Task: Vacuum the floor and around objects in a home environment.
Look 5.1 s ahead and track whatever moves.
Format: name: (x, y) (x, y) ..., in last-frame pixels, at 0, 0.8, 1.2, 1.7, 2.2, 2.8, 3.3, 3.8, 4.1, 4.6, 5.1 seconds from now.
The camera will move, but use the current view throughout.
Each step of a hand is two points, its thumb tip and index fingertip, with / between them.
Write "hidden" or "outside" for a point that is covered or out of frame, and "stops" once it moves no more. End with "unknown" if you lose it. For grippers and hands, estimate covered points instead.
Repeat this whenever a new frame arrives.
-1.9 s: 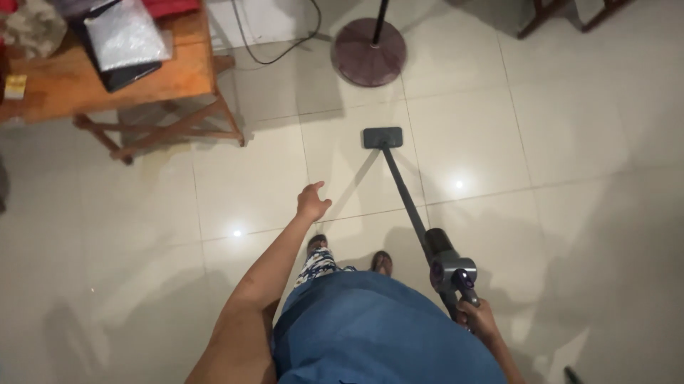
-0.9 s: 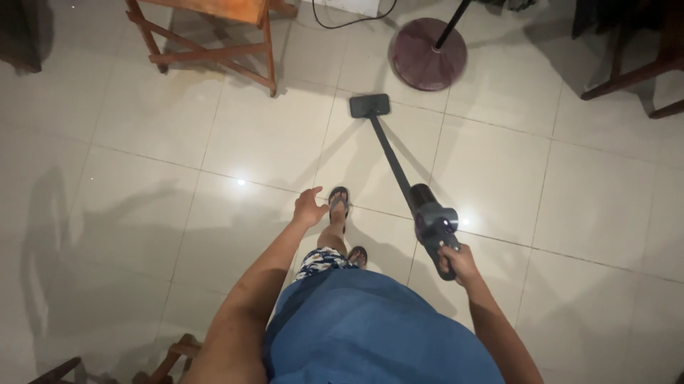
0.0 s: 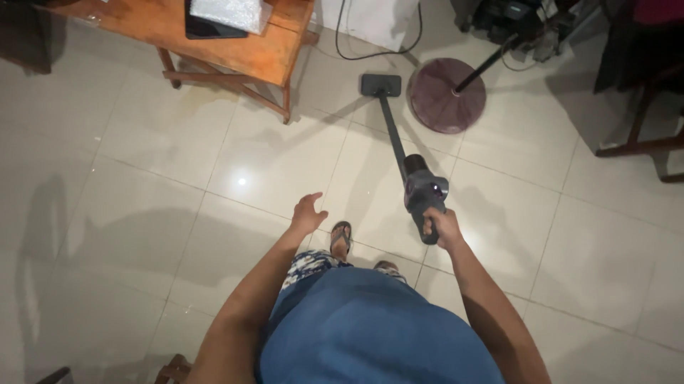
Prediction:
gray cordless stick vacuum: (409, 171) (433, 185) (452, 229) (456, 239) (426, 189) (398, 141) (437, 137) (513, 165) (510, 155) (463, 112) (412, 79)
left hand: (326, 213)/(320, 194) (353, 251)/(343, 234) (379, 265)/(371, 246) (376, 272)/(368, 254) (353, 275)/(341, 257) (330, 235)/(319, 218) (369, 224)/(353, 212) (446, 229)/(427, 216) (444, 220)/(427, 209) (418, 189)/(400, 179) (396, 182)/(378, 174)
right hand: (426, 212)/(427, 217) (456, 223)/(456, 227) (482, 280)/(484, 286) (498, 289)/(500, 294) (457, 226)/(460, 229) (426, 173)/(427, 175) (474, 167)/(477, 170) (581, 194)/(585, 196) (582, 181)/(584, 182) (529, 128)/(534, 127) (461, 93)/(464, 92)

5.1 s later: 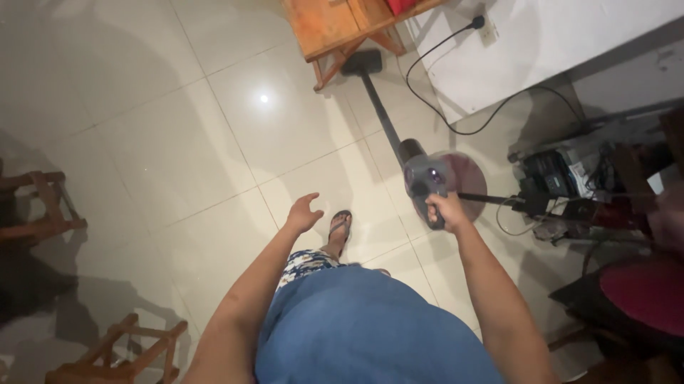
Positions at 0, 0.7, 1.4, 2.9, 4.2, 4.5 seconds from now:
gray cordless stick vacuum: (405, 151) (412, 166) (457, 286) (405, 358) (405, 225) (385, 195)
left hand: (322, 213)/(317, 194) (329, 236)/(321, 217) (374, 313)/(364, 293) outside/(292, 368) (310, 298)/(303, 274) (276, 253)/(276, 229)
right hand: (427, 199)/(430, 201) (439, 211)/(442, 215) (495, 344)/(498, 347) outside (406, 262)/(408, 265) (374, 232)/(374, 239)

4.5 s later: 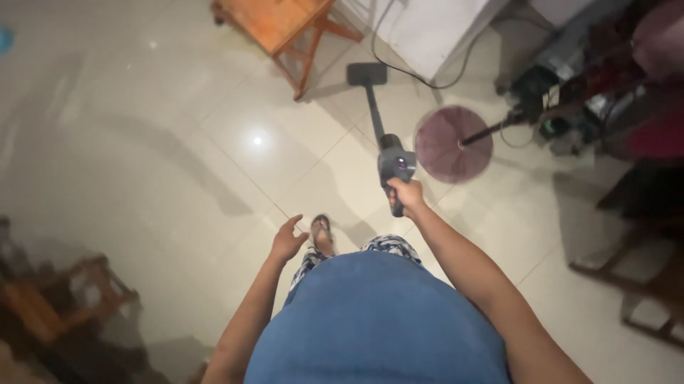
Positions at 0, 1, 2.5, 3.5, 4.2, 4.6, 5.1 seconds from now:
gray cordless stick vacuum: (386, 144) (378, 177) (344, 254) (311, 233) (342, 187) (359, 155) (362, 144)
left hand: (308, 236)/(301, 216) (298, 227)/(298, 206) (260, 289)/(262, 266) (227, 248)/(236, 228) (221, 248)/(226, 227) (234, 241)/(237, 221) (248, 241)/(249, 221)
right hand: (389, 181)/(392, 188) (375, 228)/(376, 235) (331, 295)/(329, 303) (295, 277)/(295, 283) (331, 223)/(333, 229) (349, 188)/(350, 194) (344, 175)/(344, 181)

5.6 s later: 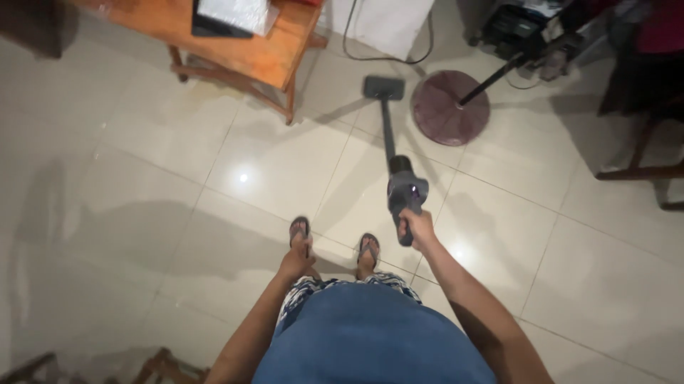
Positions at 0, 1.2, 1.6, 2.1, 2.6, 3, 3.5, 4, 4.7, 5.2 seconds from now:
gray cordless stick vacuum: (397, 166) (352, 118) (354, 134) (360, 202) (362, 288) (361, 351) (349, 350) (316, 296) (261, 315) (207, 354)
left hand: (315, 256)/(309, 238) (245, 222)/(244, 203) (244, 223)/(245, 204) (264, 231)/(269, 211) (283, 290)/(289, 268) (289, 324)/(299, 303) (282, 323)/(292, 299) (231, 262)/(247, 243) (203, 250)/(224, 237) (164, 293)/(189, 281)
right hand: (402, 211)/(403, 218) (349, 155)/(351, 160) (352, 176)/(352, 182) (363, 253)/(363, 261) (362, 356)/(362, 365) outside outside (291, 353)/(288, 359) (212, 369)/(209, 373) outside

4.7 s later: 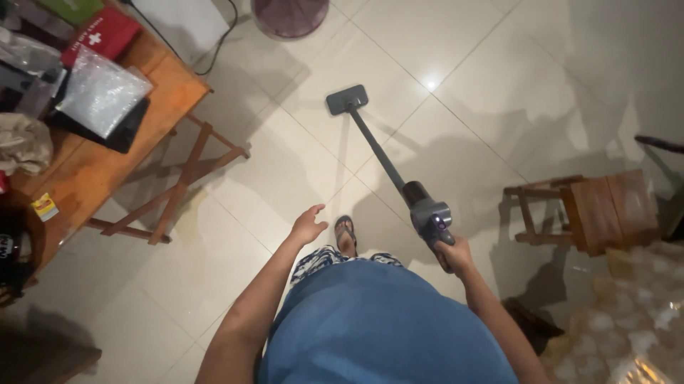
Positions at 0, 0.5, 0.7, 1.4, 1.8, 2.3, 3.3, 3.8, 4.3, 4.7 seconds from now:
gray cordless stick vacuum: (406, 188) (422, 249) (424, 269) (414, 226) (391, 170) (367, 125) (399, 17) outside outside outside
left hand: (327, 224)/(323, 204) (352, 272)/(350, 251) (351, 290)/(350, 267) (336, 271)/(333, 250) (307, 230)/(306, 210) (286, 197)/(284, 179) (337, 80)/(332, 66) (337, 25)/(333, 13) outside outside
right hand: (437, 244)/(439, 249) (448, 312)/(451, 320) (448, 332)/(451, 342) (435, 280)/(439, 288) (407, 219)/(410, 225) (378, 169)/(380, 176) (425, 57)/(427, 62) outside outside outside

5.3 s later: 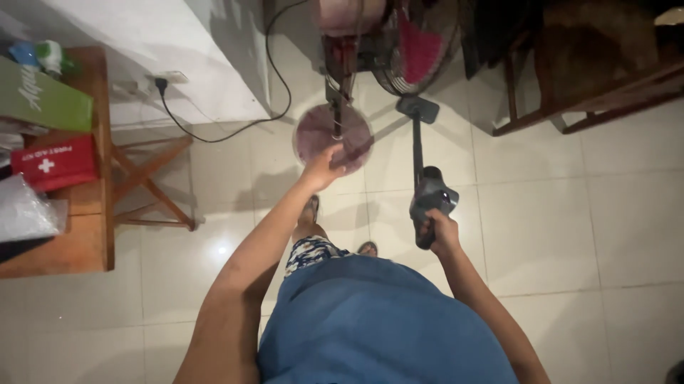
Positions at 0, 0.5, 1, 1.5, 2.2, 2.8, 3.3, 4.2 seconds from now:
gray cordless stick vacuum: (424, 179) (409, 158) (396, 147) (403, 156) (370, 181) (329, 208) (315, 214) (308, 217)
pink pedestal fan: (347, 69) (353, 18) (370, 19) (351, 27) (253, 77) (200, 98) (188, 117) (149, 114)
left hand: (344, 169)/(340, 145) (347, 71)/(337, 45) (360, 56)/(357, 46) (343, 72)/(344, 64) (251, 118)/(255, 108) (205, 141)/(213, 133) (182, 148)/(199, 148) (161, 136)/(162, 129)
right hand: (427, 211)/(428, 214) (410, 207)/(406, 214) (391, 197)/(388, 203) (401, 209)/(398, 213) (370, 229)/(365, 232) (325, 257)/(320, 259) (309, 264)/(304, 267) (302, 259)/(297, 265)

